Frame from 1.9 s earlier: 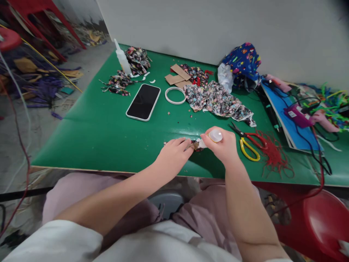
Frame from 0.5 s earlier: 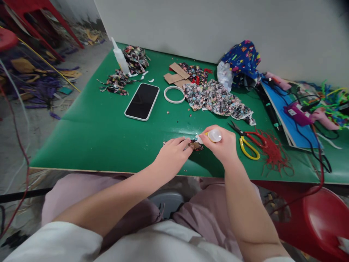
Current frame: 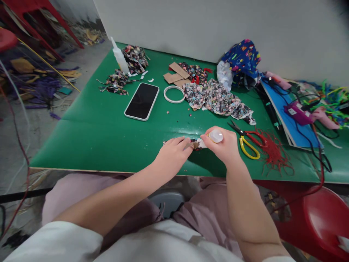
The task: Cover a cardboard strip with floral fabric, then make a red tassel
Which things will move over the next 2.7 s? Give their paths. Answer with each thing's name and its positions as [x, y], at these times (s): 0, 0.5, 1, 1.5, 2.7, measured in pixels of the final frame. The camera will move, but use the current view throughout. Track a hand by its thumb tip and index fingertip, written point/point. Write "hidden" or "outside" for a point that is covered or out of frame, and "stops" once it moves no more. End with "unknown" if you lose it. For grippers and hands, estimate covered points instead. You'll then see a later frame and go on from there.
cardboard strip wrapped in floral fabric: [194, 145] [194, 145] [194, 145] [195, 145] [188, 139]
white glue bottle with yellow label: [211, 138] [210, 139] [210, 135] [211, 134] [220, 119]
left hand: [188, 152]/[193, 146] [188, 152]/[193, 146] [188, 152]/[193, 147] [188, 152]/[193, 147] [189, 146]/[191, 138]
right hand: [201, 136]/[206, 141] [200, 138]/[205, 141] [201, 133]/[205, 135] [202, 130]/[205, 134] [216, 126]/[222, 114]

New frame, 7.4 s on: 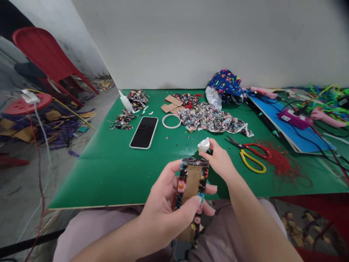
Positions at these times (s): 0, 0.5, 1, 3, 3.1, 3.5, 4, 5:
cardboard strip wrapped in floral fabric: [190, 195] [190, 193] [197, 192] [179, 193] [185, 191] [186, 188] [183, 193] [172, 184]
left hand: [208, 193]/[193, 169] [206, 189]/[193, 168] [205, 196]/[205, 174] [196, 188]/[194, 155] [199, 187]/[192, 152] [199, 187]/[182, 146] [198, 189]/[189, 150] [183, 172]/[181, 149]
right hand: [201, 153]/[202, 145] [228, 145]/[232, 133] [252, 146]/[255, 134] [214, 195]/[206, 175] [224, 182]/[217, 166] [220, 176]/[213, 164] [213, 189]/[208, 171] [194, 173]/[186, 160]

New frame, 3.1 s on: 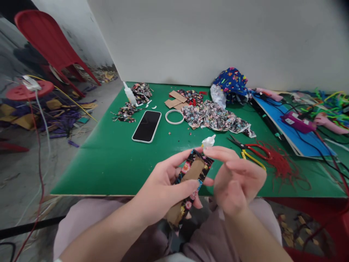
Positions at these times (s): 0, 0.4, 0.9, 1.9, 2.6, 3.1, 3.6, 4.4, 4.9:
cardboard strip wrapped in floral fabric: [188, 184] [189, 181] [186, 186] [174, 178] [173, 178] [178, 168] [180, 171] [182, 174] [181, 175]
left hand: [203, 181]/[196, 148] [203, 181]/[186, 140] [202, 183]/[193, 145] [186, 166]/[184, 145] [186, 167]/[183, 143] [190, 163]/[190, 150] [193, 169]/[195, 151] [196, 169]/[197, 156] [195, 173]/[197, 159]
right hand: [229, 177]/[223, 162] [226, 172]/[219, 160] [217, 184]/[214, 165] [196, 168]/[190, 155] [195, 168]/[186, 153] [220, 164]/[223, 139] [202, 165]/[200, 142] [232, 172]/[231, 140] [210, 176]/[207, 156]

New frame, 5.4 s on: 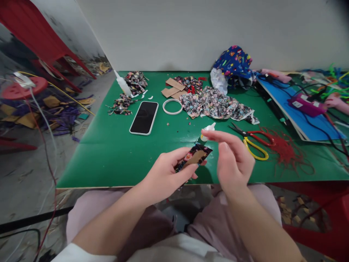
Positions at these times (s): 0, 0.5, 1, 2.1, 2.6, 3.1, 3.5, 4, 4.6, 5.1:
cardboard strip wrapped in floral fabric: [192, 161] [192, 163] [190, 155] [179, 150] stops
left hand: [198, 165]/[202, 159] [197, 168]/[196, 172] [197, 161]/[196, 160] [157, 125]/[166, 143] [166, 133]/[168, 131] [169, 135]/[161, 119] [165, 134]/[163, 121] [163, 131]/[166, 122] [167, 134]/[168, 124] [167, 134]/[168, 125]
right hand: [225, 148]/[209, 132] [199, 151]/[193, 154] [210, 144]/[199, 148] [185, 154]/[188, 158] stops

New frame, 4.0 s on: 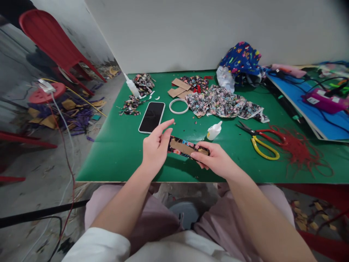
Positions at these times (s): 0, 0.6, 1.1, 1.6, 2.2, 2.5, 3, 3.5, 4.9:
white glue bottle with yellow label: [214, 132] [214, 132] [214, 132] [214, 132] [214, 132] [214, 132] [214, 132] hidden [221, 127]
left hand: [170, 129]/[173, 121] [174, 133]/[175, 123] [174, 132]/[175, 124] [174, 133]/[175, 123] [165, 126]/[180, 136] [169, 129]/[176, 126] [164, 130]/[167, 119] [182, 139]/[175, 123] [197, 151]/[197, 138]
right hand: [191, 154]/[192, 156] [191, 153]/[193, 155] [190, 152]/[193, 155] [190, 154]/[193, 156] [192, 152]/[196, 155] [193, 151]/[197, 153] [192, 151]/[196, 154] [192, 153]/[197, 155] [213, 132]/[216, 128]

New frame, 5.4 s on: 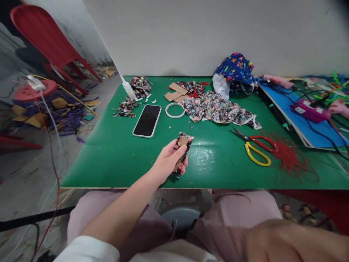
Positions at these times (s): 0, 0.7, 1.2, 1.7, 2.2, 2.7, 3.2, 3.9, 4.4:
cardboard strip wrapped in floral fabric: [181, 153] [179, 143] [177, 142] [179, 144] [183, 150] [183, 151] [183, 150] [183, 150] [181, 157]
white glue bottle with yellow label: [217, 125] [220, 109] [217, 119] [219, 121] [214, 126] [208, 122] [222, 122] [215, 123] [223, 128]
left hand: [187, 145]/[187, 147] [186, 132]/[188, 134] [184, 134]/[186, 135] [188, 137]/[188, 137] [191, 144]/[194, 144] [190, 144]/[193, 143] [190, 143]/[194, 144] [192, 145]/[194, 144] [192, 149]/[194, 149]

